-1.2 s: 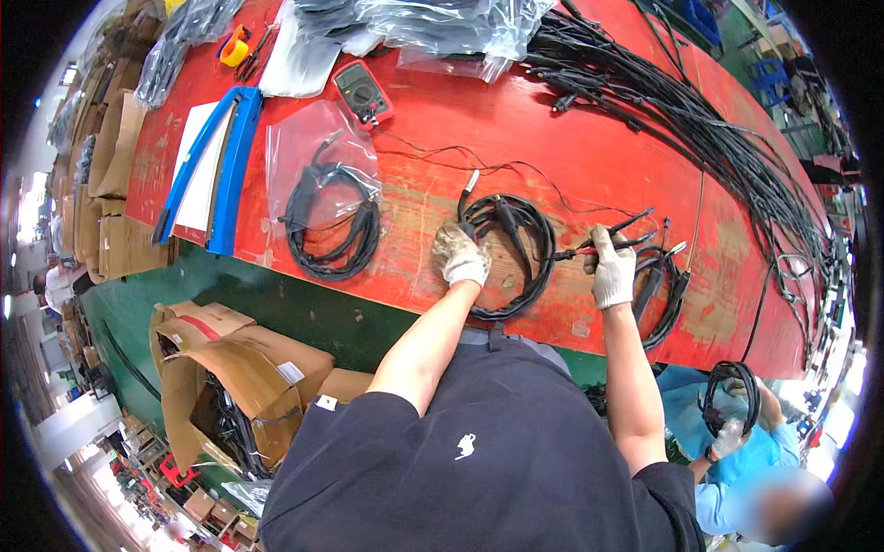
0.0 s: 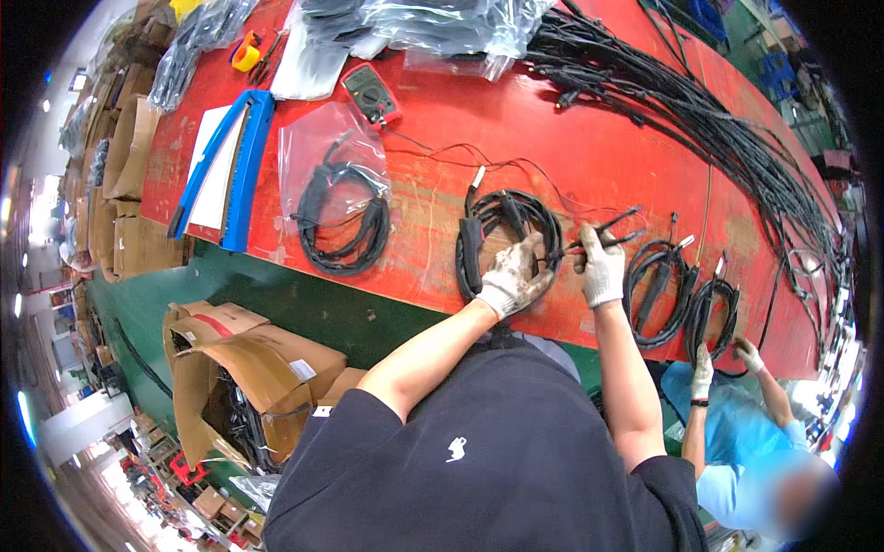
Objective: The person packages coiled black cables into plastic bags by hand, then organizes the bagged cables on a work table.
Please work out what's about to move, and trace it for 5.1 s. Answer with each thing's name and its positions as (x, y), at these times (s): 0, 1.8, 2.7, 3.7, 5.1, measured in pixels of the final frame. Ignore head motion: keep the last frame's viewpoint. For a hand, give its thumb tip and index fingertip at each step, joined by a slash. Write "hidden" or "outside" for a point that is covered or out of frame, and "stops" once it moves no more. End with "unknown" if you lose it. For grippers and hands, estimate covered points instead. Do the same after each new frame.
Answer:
pair of multimeter test probes: (602, 237) (683, 237) (630, 197) (614, 189) (618, 187)
coiled black torch cable: (508, 251) (429, 221) stops
coiled black torch cable: (658, 293) (636, 301) (528, 249) (548, 240) (545, 243)
left hand: (543, 268)/(533, 238) (610, 332)/(615, 326) (503, 172)/(472, 166) (541, 209)/(549, 208) (557, 213)/(563, 212)
right hand: (592, 227)/(587, 238) (670, 232)/(657, 240) (615, 189)/(610, 201) (603, 178)/(595, 185) (600, 178)/(593, 188)

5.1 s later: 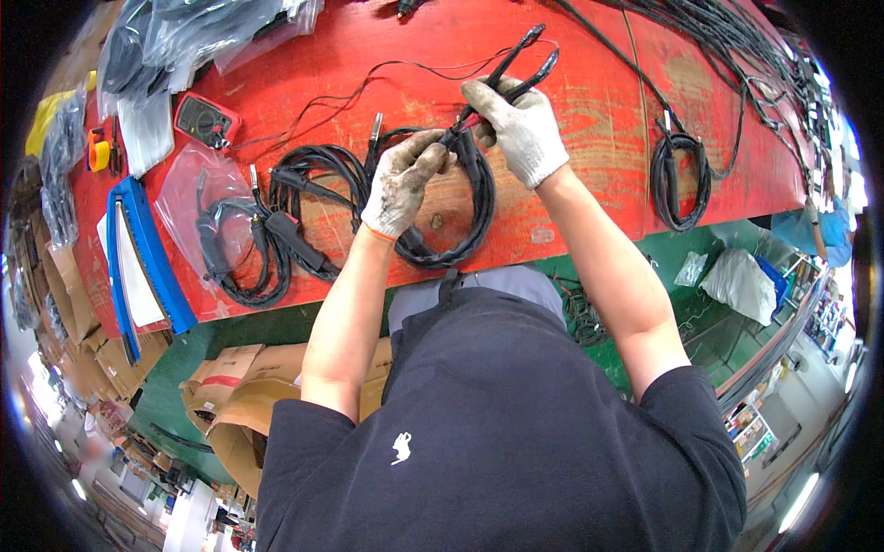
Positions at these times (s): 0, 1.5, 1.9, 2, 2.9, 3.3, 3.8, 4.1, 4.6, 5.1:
pair of multimeter test probes: (503, 86) (539, 117) (534, 122) (533, 123) (507, 117) (564, 92) (615, 104) (619, 101) (607, 99) (594, 109)
coiled black torch cable: (681, 181) (681, 181) (681, 181) (681, 181) (681, 181) (681, 181) (667, 178) (648, 185) (539, 196) (546, 198)
left hand: (442, 146)/(452, 138) (420, 178)/(378, 168) (421, 177)/(380, 166) (419, 175)/(380, 166) (407, 210)/(407, 192) (537, 235)/(549, 211) (656, 197)/(658, 188) (630, 211)/(635, 208) (504, 237)/(521, 219) (505, 147)/(480, 148)
right hand: (472, 86)/(471, 100) (523, 102)/(524, 114) (520, 110)/(519, 121) (518, 110)/(519, 122) (481, 121)/(472, 129) (546, 110)/(540, 135) (604, 126)/(596, 146) (607, 106)/(598, 117) (592, 106)/(587, 116) (578, 113)/(571, 119)

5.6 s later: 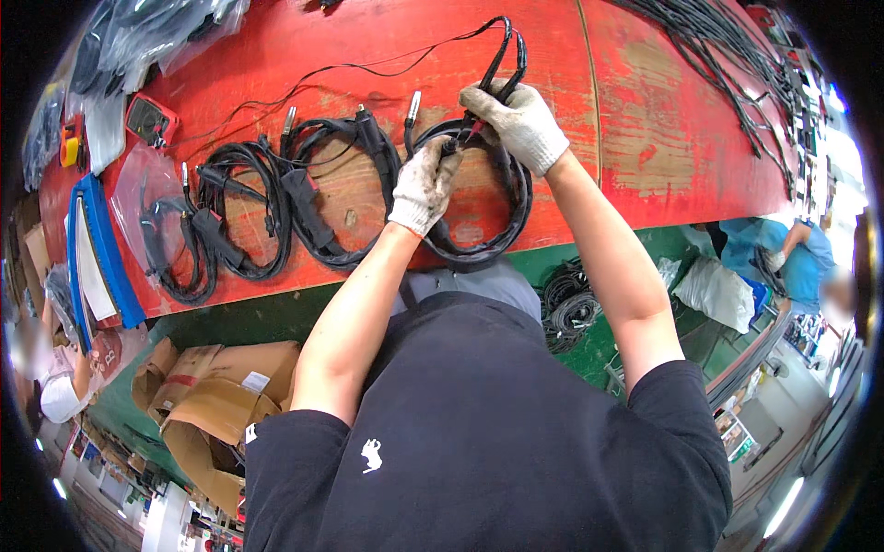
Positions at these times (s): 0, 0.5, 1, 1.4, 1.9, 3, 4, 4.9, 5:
pair of multimeter test probes: (493, 88) (489, 90) (483, 84) (484, 83) (490, 99) (505, 107) (502, 105) (509, 109) (518, 107)
left hand: (459, 156)/(454, 141) (459, 151)/(453, 139) (463, 151)/(459, 136) (462, 152)/(457, 135) (462, 154)/(456, 137) (456, 173)/(420, 145) (458, 170)/(430, 141) stops
right hand: (468, 90)/(468, 103) (465, 89)/(467, 104) (461, 86)/(474, 109) (462, 85)/(479, 109) (467, 90)/(471, 107) (490, 94)/(494, 112) (490, 90)/(493, 107) (497, 92)/(496, 109) (502, 96)/(500, 112)

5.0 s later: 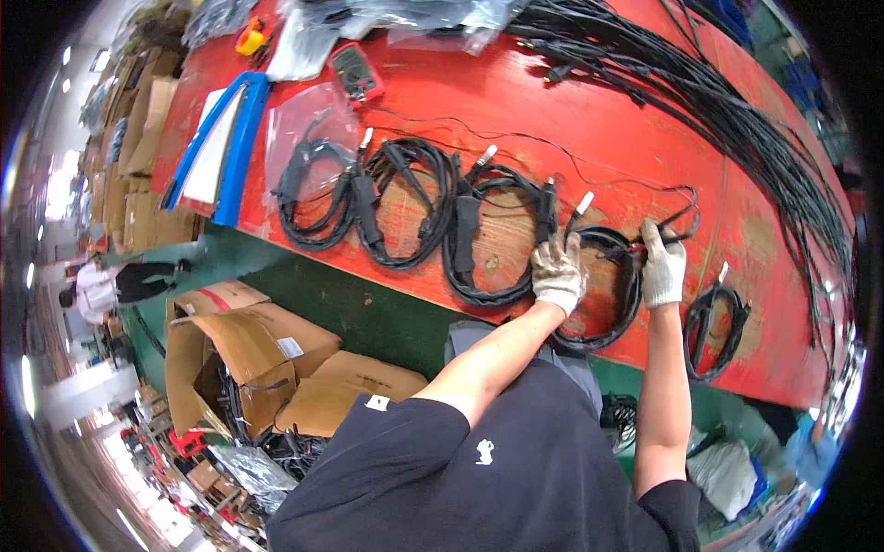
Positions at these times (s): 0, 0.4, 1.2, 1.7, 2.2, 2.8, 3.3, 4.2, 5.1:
pair of multimeter test probes: (663, 235) (664, 224) (683, 168) (663, 170) (652, 162) stops
left hand: (585, 267)/(576, 233) (573, 261)/(563, 227) (577, 303)/(572, 286) (499, 306)/(493, 283) (327, 273)/(319, 267) (351, 222)/(354, 198) (318, 223)/(323, 197) (292, 212)/(278, 194) (278, 210)/(277, 207)
right hand: (652, 221)/(645, 233) (641, 210)/(635, 224) (657, 141)/(648, 163) (662, 170)/(675, 176) (483, 202)/(486, 194) (342, 243)/(365, 223) (341, 200)/(348, 172) (361, 194)/(376, 191) (357, 193)/(371, 199)

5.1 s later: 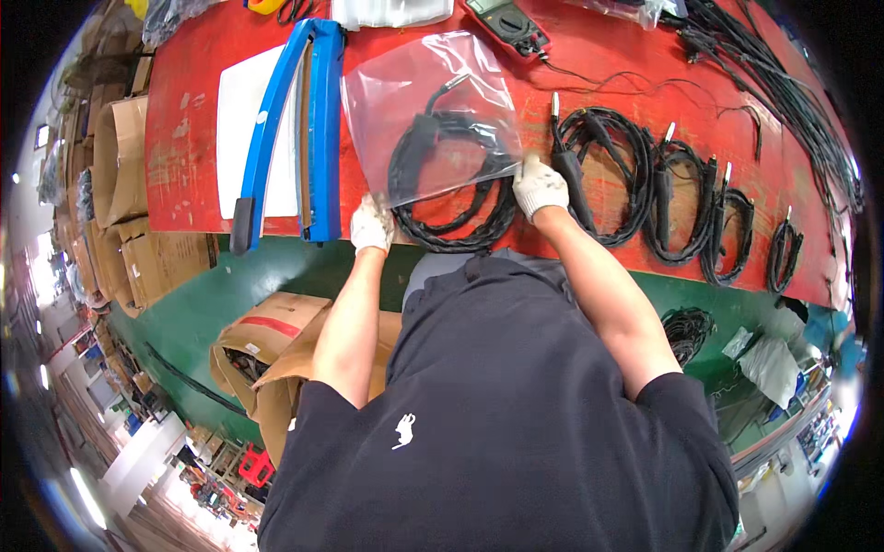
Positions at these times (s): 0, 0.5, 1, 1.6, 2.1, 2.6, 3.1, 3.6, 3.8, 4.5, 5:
coiled black torch cable: (453, 181) (453, 181) (461, 169) (432, 136) hidden outside outside stops
clear plastic bag: (432, 119) (432, 138) (454, 155) (433, 135) hidden outside outside stops
coiled black torch cable: (604, 177) (604, 177) (604, 177) (604, 177) (604, 177) (604, 177) (604, 177) (599, 183) (604, 187) (563, 187) (569, 185)
left hand: (385, 197)/(378, 194) (404, 234)/(400, 231) (379, 217)/(391, 234) (294, 168)/(292, 182) unknown
right hand: (524, 165)/(534, 169) (530, 186)/(535, 192) (543, 168)/(545, 181) (583, 77)/(595, 98) unknown

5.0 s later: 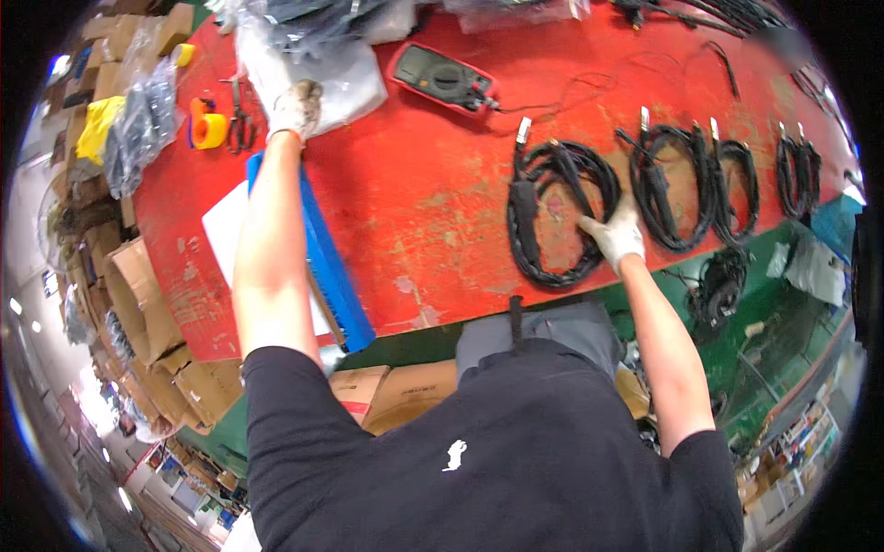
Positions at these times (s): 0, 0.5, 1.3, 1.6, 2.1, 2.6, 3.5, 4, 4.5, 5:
coiled black torch cable: (564, 214) (490, 243) (479, 253) stops
clear plastic bag: (315, 80) (327, 95) (329, 114) (331, 123) (372, 126) (422, 117) (446, 141) (436, 147) (430, 150) (427, 165)
left hand: (320, 87)/(317, 88) (350, 126)/(346, 126) (358, 149)/(341, 149) (387, 132)/(362, 128) (337, 192)/(340, 209) (387, 192)/(377, 192) (408, 224)/(401, 220) (416, 229)/(413, 235) (418, 226)/(413, 230) (429, 258)/(428, 263)
right hand: (588, 221)/(633, 193) (528, 256)/(560, 212) (391, 95)/(388, 82) (389, 104)/(387, 93) (465, 96)/(477, 108) (505, 139)/(518, 132) (533, 179)/(545, 176) (519, 181)/(532, 187) (514, 180)/(523, 176) (536, 182)/(535, 182)

